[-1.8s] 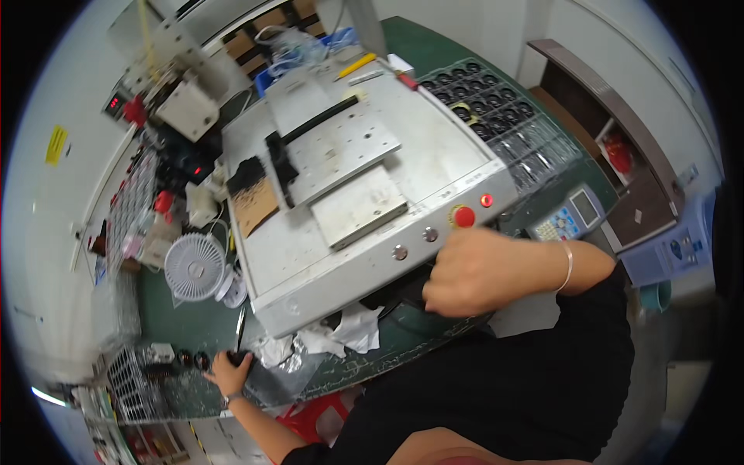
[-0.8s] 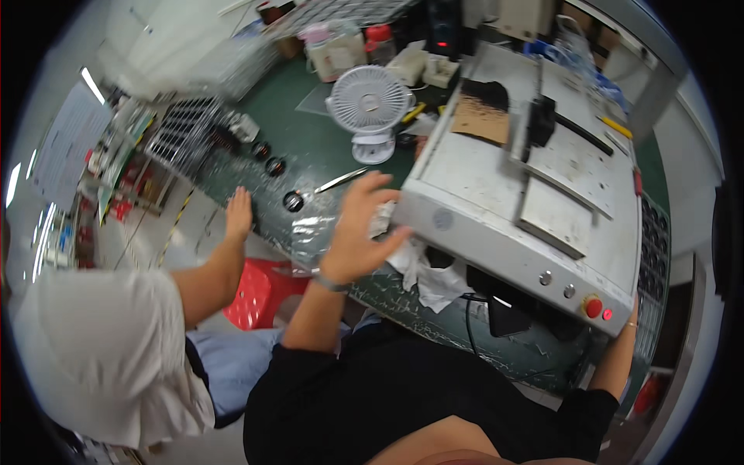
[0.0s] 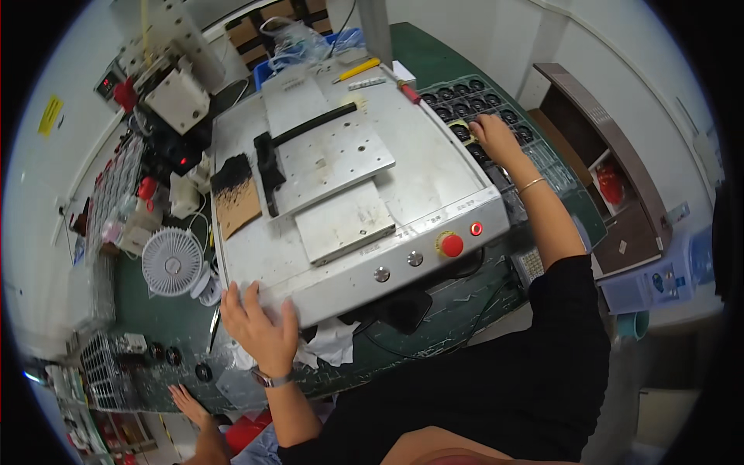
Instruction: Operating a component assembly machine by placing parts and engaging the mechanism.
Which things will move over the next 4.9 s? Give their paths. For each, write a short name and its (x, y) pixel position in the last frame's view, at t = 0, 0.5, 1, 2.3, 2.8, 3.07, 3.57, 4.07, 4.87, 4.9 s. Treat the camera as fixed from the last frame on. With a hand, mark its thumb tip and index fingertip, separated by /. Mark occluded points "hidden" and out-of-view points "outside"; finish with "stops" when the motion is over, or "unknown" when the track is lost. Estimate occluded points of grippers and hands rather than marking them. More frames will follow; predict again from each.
round black plastic part: hidden hidden hidden hidden hidden hidden hidden (537, 126) (315, 183) (313, 187)
left hand: (286, 305)/(254, 287) (281, 305)/(249, 287) (278, 306)/(246, 289) (294, 293)/(260, 279) (295, 292)/(261, 278) (295, 295)/(260, 281) (294, 296)/(260, 281) (295, 298)/(261, 283) (267, 172)/(301, 165) (266, 174)/(302, 168)
right hand: (471, 128)/(478, 126) (470, 136)/(479, 126) (488, 140)/(490, 121) (516, 140)/(513, 126) (533, 122)/(532, 112) (530, 129)/(529, 127) (525, 136)/(530, 123) (531, 128)/(537, 115) (293, 231)/(273, 164) (296, 234)/(274, 166)

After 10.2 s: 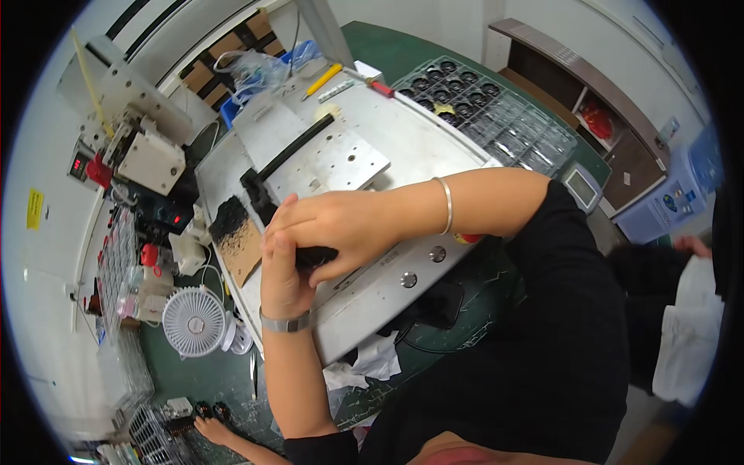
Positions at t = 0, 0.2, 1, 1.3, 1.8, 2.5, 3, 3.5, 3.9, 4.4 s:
round black plastic part: hidden hidden hidden hidden hidden hidden (423, 233) (428, 234) (427, 232) (334, 166)
round black plastic part: (312, 256) (322, 247) (311, 258) (324, 242) (314, 142) (323, 138) stops
round black plastic part: (328, 255) (331, 245) (341, 253) (337, 239) (332, 153) (325, 151) stops
left hand: (268, 235)/(297, 198) (310, 244)/(299, 193) (334, 265)/(295, 185) (308, 242)/(282, 184) (246, 208)/(246, 198) (265, 212)/(262, 207) (288, 203)/(287, 204) (332, 221)/(330, 219) (358, 228)/(355, 226) (310, 212)/(293, 197)
right hand: (317, 275)/(280, 256) (315, 271)/(279, 261) (323, 264)/(288, 259) (320, 252)/(281, 242) (324, 167)/(319, 129) (352, 275)/(341, 230) (424, 269)/(380, 230) (435, 266)/(381, 233) (434, 262)/(383, 232) (312, 169)/(312, 162)

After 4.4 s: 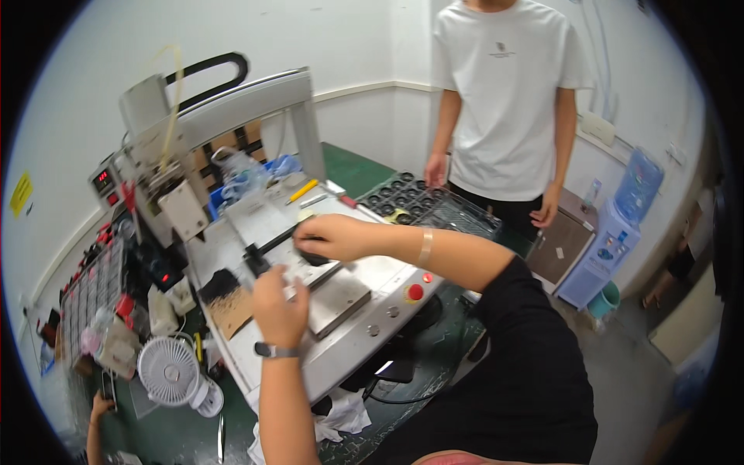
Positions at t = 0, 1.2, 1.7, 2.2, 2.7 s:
round black plastic part: (312, 252) (242, 271) stops
left hand: (295, 281)/(284, 268) (288, 285)/(275, 275) (286, 291)/(252, 258) (271, 269)/(249, 249) (268, 274)/(247, 252)
right hand: (301, 248)/(299, 246) (387, 264)/(345, 282) (586, 363)/(531, 381) (595, 351)/(545, 366) (579, 330)/(533, 352)

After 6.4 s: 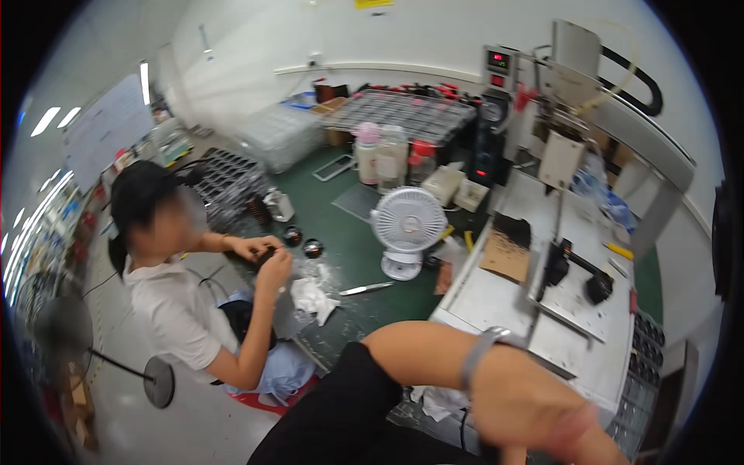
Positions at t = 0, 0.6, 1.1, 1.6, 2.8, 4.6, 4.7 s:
black-stained cardboard piece: (508, 248) (508, 248) (508, 248) (506, 239) (535, 237) (541, 216) (540, 216)
left hand: (569, 462)/outside (564, 285)/(567, 247) (558, 275)/(562, 246) (522, 276)/(515, 227) (540, 262)/(530, 251) (539, 231)/(528, 232) (540, 232)/(528, 233)
right hand: (512, 401)/(539, 393) (496, 397)/(528, 382) (512, 407)/(543, 397) stops

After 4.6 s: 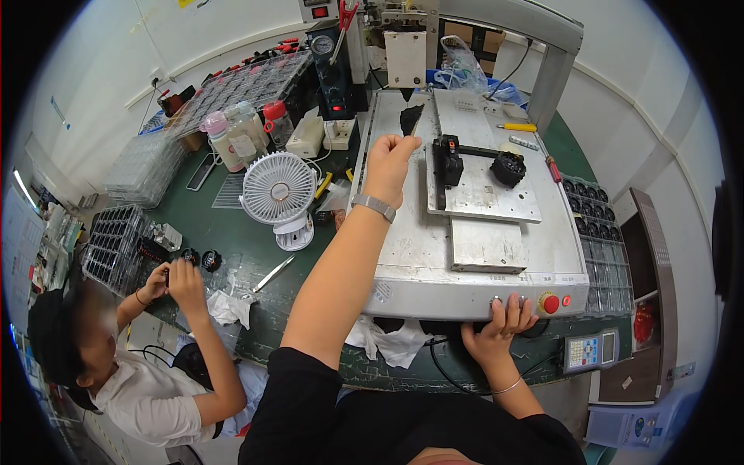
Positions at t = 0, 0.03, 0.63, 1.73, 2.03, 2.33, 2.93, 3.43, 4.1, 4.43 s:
round black plastic part: (509, 167) (509, 167) (509, 167) (509, 167) (498, 140) (499, 137) (462, 178) (473, 192) (472, 178) (479, 167)
black-stained cardboard piece: (412, 122) (411, 122) (413, 121) (390, 155) (388, 161) stops
left hand: (417, 138)/(406, 144) (418, 138)/(405, 144) (417, 137)/(405, 143) (415, 185)/(403, 162) (422, 200)/(403, 160) (431, 198)/(416, 159) (452, 180)/(461, 176) (472, 182)/(485, 170) (454, 173)/(455, 151) (446, 182)/(435, 166)
right hand: (475, 317)/(497, 301) (475, 317)/(497, 301) (492, 335)/(506, 309) (499, 135)/(514, 109) (493, 143)/(503, 123) (497, 141)/(505, 118) (465, 195)/(460, 158) (473, 212)/(456, 168) (471, 193)/(468, 150) (482, 165)/(471, 145)

